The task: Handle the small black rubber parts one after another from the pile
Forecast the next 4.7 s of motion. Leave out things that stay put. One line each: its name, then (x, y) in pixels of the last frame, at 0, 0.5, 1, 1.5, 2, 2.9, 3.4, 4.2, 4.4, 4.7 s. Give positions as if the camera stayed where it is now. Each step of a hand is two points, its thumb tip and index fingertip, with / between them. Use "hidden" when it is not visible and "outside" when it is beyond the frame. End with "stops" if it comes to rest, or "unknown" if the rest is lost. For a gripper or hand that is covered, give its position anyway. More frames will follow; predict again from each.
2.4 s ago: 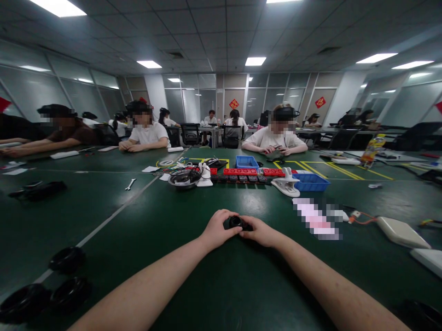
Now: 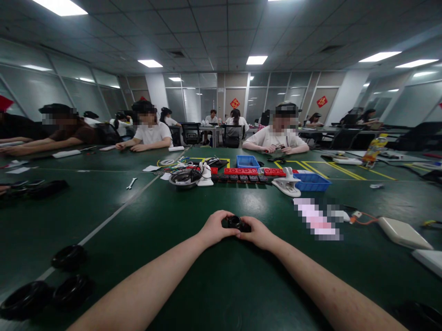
left hand: (239, 233)/(235, 219) (241, 230)/(230, 220) (235, 229)/(235, 211) (237, 232)/(238, 216) (240, 232)/(235, 219) (238, 229)/(234, 207) (238, 229)/(238, 214) (240, 229)/(235, 218) (240, 227)/(234, 217) (242, 232)/(234, 207)
right hand: (237, 235)/(235, 227) (235, 233)/(241, 227) (237, 237)/(236, 215) (239, 234)/(236, 227) (236, 235)/(237, 226) (238, 237)/(238, 215) (238, 233)/(236, 224) (237, 232)/(240, 224) (237, 229)/(241, 224) (236, 237)/(236, 217)

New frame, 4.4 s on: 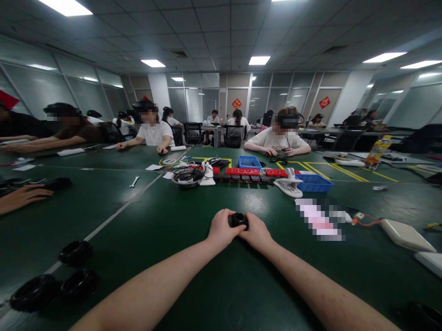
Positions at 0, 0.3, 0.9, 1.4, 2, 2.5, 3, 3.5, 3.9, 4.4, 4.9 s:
left hand: (242, 227)/(236, 216) (244, 231)/(236, 206) (240, 230)/(241, 213) (239, 231)/(241, 212) (241, 232)/(240, 218) (243, 230)/(237, 217) (241, 234)/(243, 217) (242, 234)/(242, 219) (244, 233)/(237, 221) (241, 235)/(238, 210) (242, 234)/(243, 217)
right hand: (239, 229)/(243, 224) (238, 236)/(238, 216) unknown

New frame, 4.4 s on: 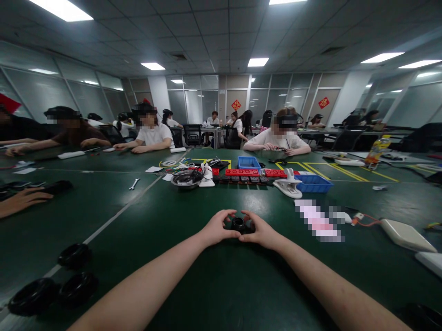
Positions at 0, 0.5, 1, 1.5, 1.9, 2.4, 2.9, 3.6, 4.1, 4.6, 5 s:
left hand: (240, 236)/(237, 212) (240, 235)/(242, 219) (242, 238)/(238, 221) (244, 236)/(237, 222) (244, 235)/(234, 220) (237, 231)/(238, 212) (239, 234)/(239, 219) (242, 231)/(235, 219) (240, 230)/(236, 218) (236, 244)/(240, 217) (237, 237)/(241, 222)
right hand: (240, 239)/(240, 212) (241, 239)/(234, 225) (240, 239)/(237, 231) (235, 240)/(242, 231) (237, 235)/(242, 224) (242, 239)/(237, 217) (240, 239)/(238, 232) (237, 233)/(243, 229) (237, 239)/(240, 219) (242, 244)/(235, 214) (241, 241)/(233, 227)

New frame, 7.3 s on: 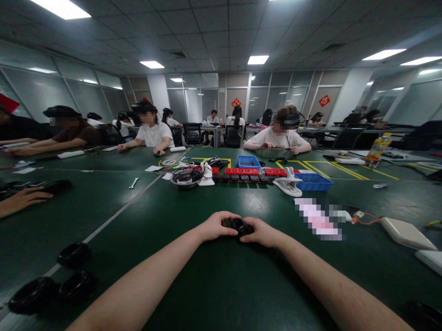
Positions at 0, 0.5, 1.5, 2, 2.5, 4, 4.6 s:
right hand: (242, 241)/(236, 230) (237, 237)/(242, 228) (242, 235)/(236, 222) (240, 237)/(239, 227) (237, 232)/(243, 226) (242, 236)/(239, 229) (237, 238)/(241, 226)

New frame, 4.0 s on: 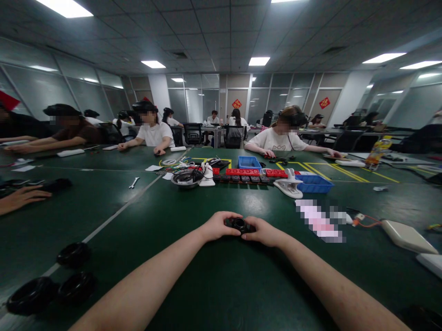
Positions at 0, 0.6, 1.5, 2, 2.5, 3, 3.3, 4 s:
left hand: (241, 235)/(243, 218) (246, 236)/(239, 221) (241, 230)/(239, 210) (240, 233)/(241, 216) (243, 234)/(239, 219) (241, 228)/(235, 217) (241, 228)/(234, 217) (239, 231)/(241, 215)
right hand: (243, 237)/(240, 230) (238, 239)/(242, 227) (241, 235)/(239, 215) (243, 236)/(238, 225) (240, 236)/(242, 227) (238, 230)/(244, 226) (236, 230)/(243, 225) (240, 235)/(236, 225)

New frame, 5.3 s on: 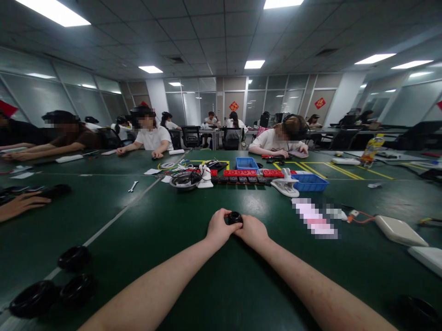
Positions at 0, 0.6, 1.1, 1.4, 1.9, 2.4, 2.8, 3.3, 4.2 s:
small black round rubber part: (233, 218) (235, 224) (236, 227) (236, 227) (235, 223) (233, 219) (235, 221) (237, 226) (236, 222)
left hand: (239, 225)/(232, 215) (237, 232)/(238, 214) (234, 234)/(239, 218) (236, 236)/(240, 221) (238, 234)/(235, 219) (238, 226)/(231, 217) (234, 224)/(235, 210) (238, 236)/(240, 220) (240, 230)/(234, 219)
right hand: (235, 226)/(239, 225) (239, 238)/(238, 229) (239, 241)/(237, 231) (240, 242)/(237, 231) (235, 238)/(241, 228) (234, 228)/(240, 223) (239, 237)/(235, 215) (241, 240)/(236, 230) (234, 234)/(242, 227)

